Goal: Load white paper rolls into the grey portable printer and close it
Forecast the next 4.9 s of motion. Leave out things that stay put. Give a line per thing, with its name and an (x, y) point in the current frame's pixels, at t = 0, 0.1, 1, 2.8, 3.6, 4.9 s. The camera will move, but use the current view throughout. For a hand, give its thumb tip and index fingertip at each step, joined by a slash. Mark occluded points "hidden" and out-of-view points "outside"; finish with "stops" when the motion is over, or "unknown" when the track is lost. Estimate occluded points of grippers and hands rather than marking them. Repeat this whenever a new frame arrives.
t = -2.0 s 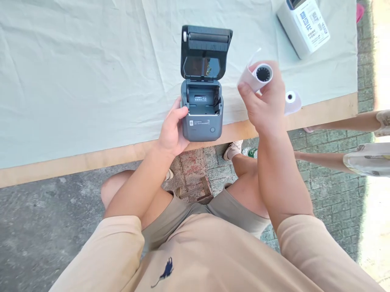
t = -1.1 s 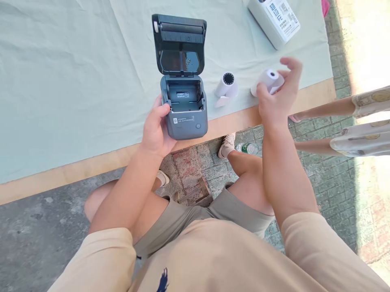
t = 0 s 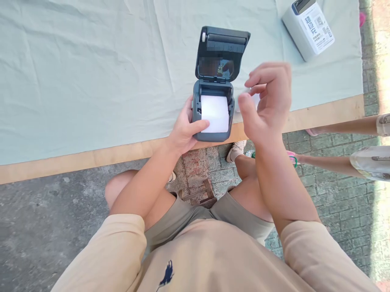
white paper roll with wide black core: (255, 98) (255, 98) (255, 98) (255, 98) (261, 84) (232, 104)
white paper roll with narrow core: (214, 112) (218, 115) (212, 129) (282, 87) hidden (287, 96)
left hand: (213, 117)/(206, 97) (217, 125)/(208, 97) (197, 95)/(209, 99) (197, 100)/(208, 99) (200, 102)/(209, 100) (208, 103)/(209, 97)
right hand: (237, 104)/(233, 96) (252, 93)/(259, 57) (217, 104)/(225, 76) (270, 92)/(280, 80) (246, 89)/(267, 71) (225, 103)/(238, 111)

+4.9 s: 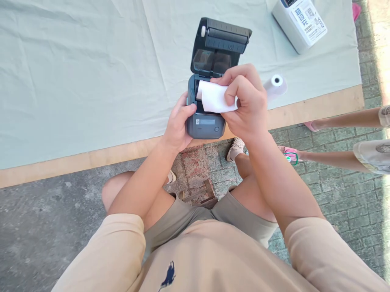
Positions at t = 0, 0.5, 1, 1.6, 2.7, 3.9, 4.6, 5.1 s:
grey portable printer: (207, 104) (207, 104) (207, 105) (209, 103) (209, 108) (203, 100) stops
white paper roll with wide black core: (216, 96) (218, 85) (212, 96) (209, 110) (209, 126) (253, 87) (230, 97) (231, 98)
left hand: (197, 99)/(200, 94) (196, 98)/(201, 94) (199, 99)/(201, 94) (206, 113)/(201, 95) (190, 94)/(203, 95) (186, 92)/(202, 92) (177, 90)/(203, 94) (179, 93)/(204, 96)
right hand: (214, 98)/(229, 106) (215, 89)/(229, 101) (223, 102)/(215, 98) (234, 98)/(238, 77) (215, 119)/(221, 74) (244, 86)/(243, 80) (224, 107)/(225, 82) (224, 109)/(227, 85)

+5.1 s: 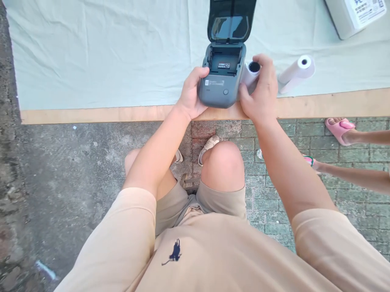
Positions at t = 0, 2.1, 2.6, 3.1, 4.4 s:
grey portable printer: (222, 71) (228, 72) (229, 74) stops
white paper roll with wide black core: (250, 74) (250, 97) stops
white paper roll with narrow core: (297, 71) (232, 64) (233, 74) (233, 73) (225, 96)
left hand: (201, 64)/(223, 69) (218, 61)/(227, 65) unknown
right hand: (241, 87)/(249, 61) (243, 73)/(235, 58) (240, 79)/(230, 72) (245, 82)/(236, 72) (280, 16)/(273, 0)

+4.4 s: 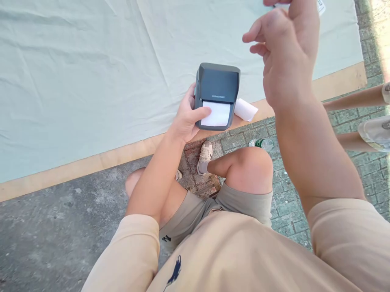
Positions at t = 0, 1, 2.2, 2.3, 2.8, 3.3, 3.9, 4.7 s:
white paper roll with wide black core: (245, 109) (245, 109) (245, 109) (245, 109) (245, 109) (262, 95) (240, 97) (223, 75)
white paper roll with narrow core: (216, 114) (212, 114) (278, 81) (284, 78) (275, 88) stops
left hand: (213, 105)/(208, 85) (190, 88)/(200, 85) (196, 82)/(210, 84) (197, 82)/(210, 84) (195, 82)/(210, 84) (195, 81)/(210, 85) (198, 81)/(210, 84) (200, 84)/(206, 82)
right hand: (255, 36)/(241, 20) (227, 105)/(220, 63) unknown

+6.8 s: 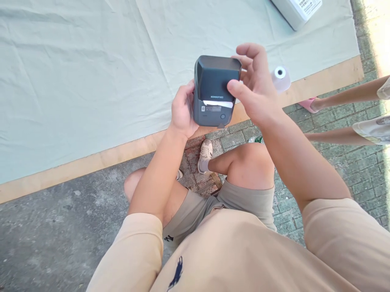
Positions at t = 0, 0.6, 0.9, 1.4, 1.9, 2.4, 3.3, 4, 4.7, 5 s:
grey portable printer: (216, 91) (215, 88) (212, 88) (217, 90) (211, 85) (212, 87) (211, 86) (214, 91) stops
white paper roll with wide black core: (218, 104) (214, 87) (211, 87) (220, 89) (250, 82) (243, 82) stops
white paper roll with narrow core: (280, 79) (280, 79) (280, 79) (280, 79) (280, 79) (280, 79) (255, 78) (220, 79) (214, 84) (215, 92)
left hand: (192, 77)/(207, 83) (184, 70)/(208, 83) (189, 70)/(207, 84) (207, 80)/(211, 84) (189, 76)/(210, 80) (187, 77)/(211, 81) (191, 77)/(210, 81) (203, 77)/(205, 83) (198, 71)/(208, 84) (211, 90)/(209, 81)
right hand: (224, 82)/(229, 56) (251, 57)/(262, 61) (235, 72)/(224, 47) (229, 90)/(215, 72) (233, 89)/(243, 82) (274, 93)/(286, 81) (249, 91)/(248, 72) (220, 82)/(214, 71) (227, 76)/(219, 79) (224, 82)/(227, 80)

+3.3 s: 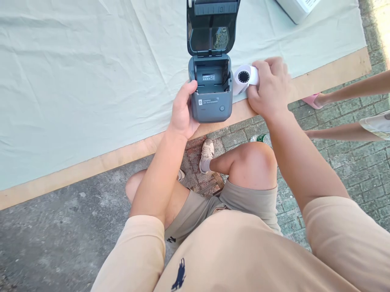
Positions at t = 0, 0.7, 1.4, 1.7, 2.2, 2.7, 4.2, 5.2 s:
grey portable printer: (210, 85) (213, 90) (212, 89) (213, 88) (218, 91) (213, 92) (214, 89) (213, 87)
white paper roll with narrow core: (255, 75) (219, 78) (212, 83) (213, 92) (221, 107) (214, 110) (219, 97) hidden
left hand: (189, 77)/(209, 80) (201, 77)/(204, 82) (195, 70)/(207, 83) (210, 89)/(207, 80) (220, 107)/(207, 78) (186, 79)/(211, 80) (199, 79)/(207, 82) (192, 76)/(211, 81)
right hand: (250, 88)/(248, 69) (220, 81)/(212, 70) (226, 75)/(217, 78) (222, 81)/(226, 79) (241, 45)/(237, 21) (212, 93)/(204, 64) (226, 75)/(214, 63) unknown

